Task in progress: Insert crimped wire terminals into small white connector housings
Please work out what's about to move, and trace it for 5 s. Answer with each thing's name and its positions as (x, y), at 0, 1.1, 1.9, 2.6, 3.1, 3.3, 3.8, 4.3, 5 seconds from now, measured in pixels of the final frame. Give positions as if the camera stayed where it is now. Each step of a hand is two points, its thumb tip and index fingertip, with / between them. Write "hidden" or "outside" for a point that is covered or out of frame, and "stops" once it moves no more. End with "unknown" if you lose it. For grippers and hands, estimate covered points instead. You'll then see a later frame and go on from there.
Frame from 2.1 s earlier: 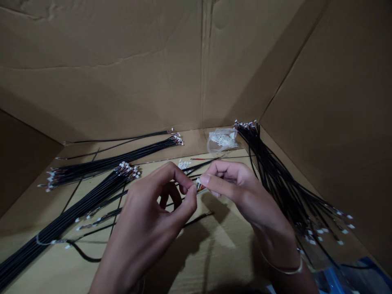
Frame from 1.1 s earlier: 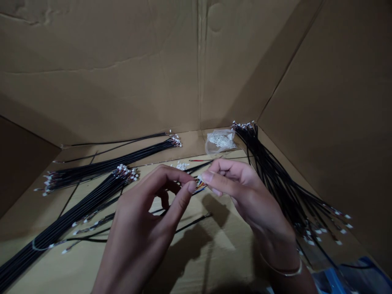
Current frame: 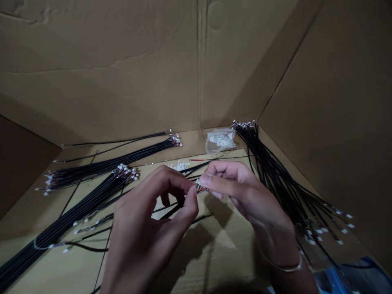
black cable with crimped wires: (170, 212) (164, 218) (169, 217) (168, 192) (161, 215) (165, 213) (168, 211) (177, 203) (187, 184)
small white connector housing: (199, 181) (206, 176) (199, 181) (201, 178) (197, 180) (195, 179) (193, 180) (194, 181) (204, 181)
left hand: (191, 191)/(194, 203) (192, 185)/(197, 191) (188, 190)/(190, 204) (192, 182)/(190, 195) (187, 190)/(188, 200) (185, 192)/(186, 202) (184, 192)/(183, 203) (200, 194)/(200, 205) (197, 185)/(200, 204)
right hand: (190, 183)/(210, 191) (196, 177)/(214, 185) (191, 178)/(207, 189) (195, 176)/(209, 188) (192, 176)/(206, 191) (191, 172)/(203, 190) (189, 175)/(201, 190) (185, 180)/(205, 193) (198, 173)/(205, 190)

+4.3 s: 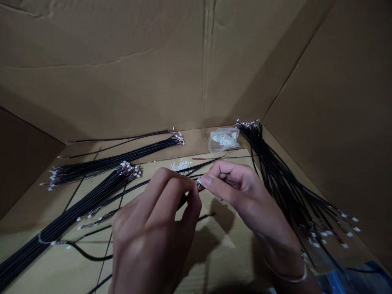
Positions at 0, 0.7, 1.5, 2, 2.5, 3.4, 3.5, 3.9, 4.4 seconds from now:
black cable with crimped wires: (182, 203) (194, 184) (179, 194) (223, 161) (275, 183) hidden hidden hidden hidden
small white connector housing: (200, 180) (211, 180) (206, 173) (287, 72) hidden hidden hidden hidden hidden
black cable with crimped wires: (202, 217) (202, 217) (202, 217) (202, 217) (143, 249) (113, 181) (124, 177) (135, 171) (130, 182)
small white connector housing: hidden hidden hidden hidden hidden (192, 157) (191, 151) (186, 139) (185, 156)
left hand: (206, 194)/(206, 205) (204, 185)/(206, 204) (199, 193)/(197, 204) outside/(126, 239) (215, 213)/(210, 202) (147, 171)/(147, 172) (153, 167)/(153, 173) (164, 164)/(162, 169) (166, 163)/(165, 166)
right hand: (191, 179)/(211, 193) (206, 172)/(211, 190) (166, 242)/(172, 212) (235, 114)/(229, 119) (244, 128)/(245, 123) (182, 158)/(183, 153) (182, 147)/(183, 144) (182, 137)/(181, 137) (181, 149)/(182, 147)

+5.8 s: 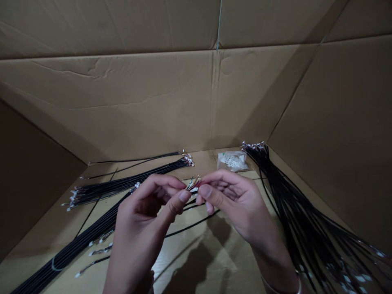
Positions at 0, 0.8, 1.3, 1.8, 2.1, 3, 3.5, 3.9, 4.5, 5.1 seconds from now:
black cable with crimped wires: (175, 198) (175, 198) (179, 189) (179, 191) (177, 188) (167, 200) stops
small white connector housing: hidden hidden hidden hidden hidden (203, 177) (200, 179) (198, 182) stops
left hand: (191, 188)/(184, 193) (193, 188)/(184, 190) (184, 180)/(188, 184) (191, 185)/(195, 188) (188, 182)/(192, 191) (189, 180)/(192, 184) (189, 186)/(192, 193) (189, 185)/(191, 193) stops
right hand: (194, 188)/(197, 189) (193, 186)/(198, 188) (195, 188)/(192, 193) (193, 184)/(192, 190) (191, 178)/(194, 178) (201, 167)/(200, 176) (198, 180)/(199, 177) (198, 182)/(196, 178) (198, 184)/(198, 181) (195, 183)/(195, 181)

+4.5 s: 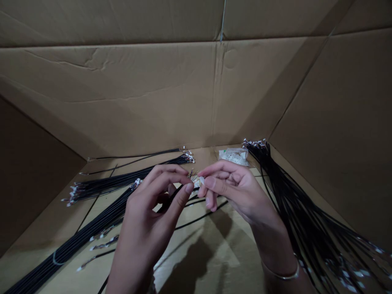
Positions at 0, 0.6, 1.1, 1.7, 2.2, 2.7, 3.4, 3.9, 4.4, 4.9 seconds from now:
black cable with crimped wires: (171, 197) (172, 197) (172, 196) (171, 193) (173, 192) (168, 213) (162, 209) (168, 210) (171, 209) (177, 197)
left hand: (193, 181)/(196, 192) (192, 183)/(194, 193) (189, 185)/(195, 192) (184, 182)/(195, 185) (190, 183)/(198, 184) (186, 183)/(196, 180) (178, 183)/(180, 174) (190, 185)/(195, 178) (189, 180)/(194, 181) (192, 182)/(202, 188)
right hand: (201, 180)/(201, 177) (198, 180)/(198, 177) (197, 181)/(196, 179) (198, 184)/(196, 184) (197, 184)/(204, 185) (201, 178)/(207, 181) (200, 188)/(208, 178) (197, 182)/(206, 180) (202, 173)/(204, 180) (202, 176)/(209, 179)

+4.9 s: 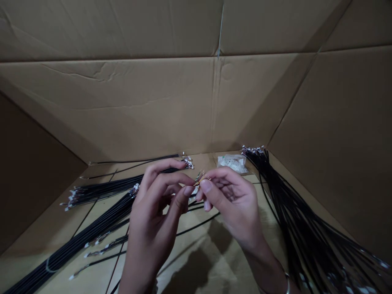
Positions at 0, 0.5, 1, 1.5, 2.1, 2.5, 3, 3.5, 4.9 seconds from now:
black cable with crimped wires: (171, 201) (171, 197) (172, 199) (171, 197) (170, 196) (167, 196) (170, 202) (184, 202) (175, 206)
small white connector housing: hidden hidden hidden hidden hidden hidden hidden (216, 202) (207, 192)
left hand: (187, 187)/(196, 192) (182, 183)/(191, 187) (185, 184)/(187, 187) (189, 181)/(196, 193) (191, 178)/(195, 195) (187, 175)/(186, 175) (191, 183)/(195, 193) (202, 190)/(197, 202) (198, 191)/(196, 207)
right hand: (196, 181)/(203, 184) (195, 178)/(200, 183) (195, 175)/(199, 181) (192, 178)/(196, 182) (186, 184)/(194, 183) (189, 178)/(193, 180) (193, 183)/(198, 188) (212, 192)/(205, 194) (201, 188)/(208, 201)

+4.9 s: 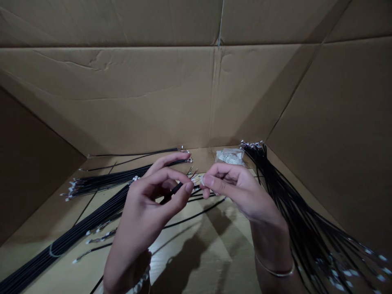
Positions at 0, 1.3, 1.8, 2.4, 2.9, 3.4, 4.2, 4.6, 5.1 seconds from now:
black cable with crimped wires: (171, 193) (167, 191) (168, 190) (169, 191) (168, 184) (169, 190) (168, 188) (161, 187) (167, 190)
small white connector housing: (203, 180) (198, 180) (199, 180) (200, 184) (206, 184) (207, 189) (204, 190) (200, 184) (204, 194)
left hand: (194, 180)/(192, 195) (189, 178)/(192, 190) (191, 180)/(195, 185) (195, 181)/(197, 191) (179, 172)/(189, 178) (194, 180)/(193, 192) (191, 175)/(190, 187) (182, 172)/(182, 187) (191, 178)/(188, 194)
right hand: (197, 176)/(204, 189) (193, 178)/(199, 191) (195, 179)/(198, 191) (198, 166)/(197, 170) (195, 170)/(198, 176) (192, 171)/(197, 180) (186, 177)/(195, 185) (181, 180)/(193, 179) (197, 176)/(198, 182)

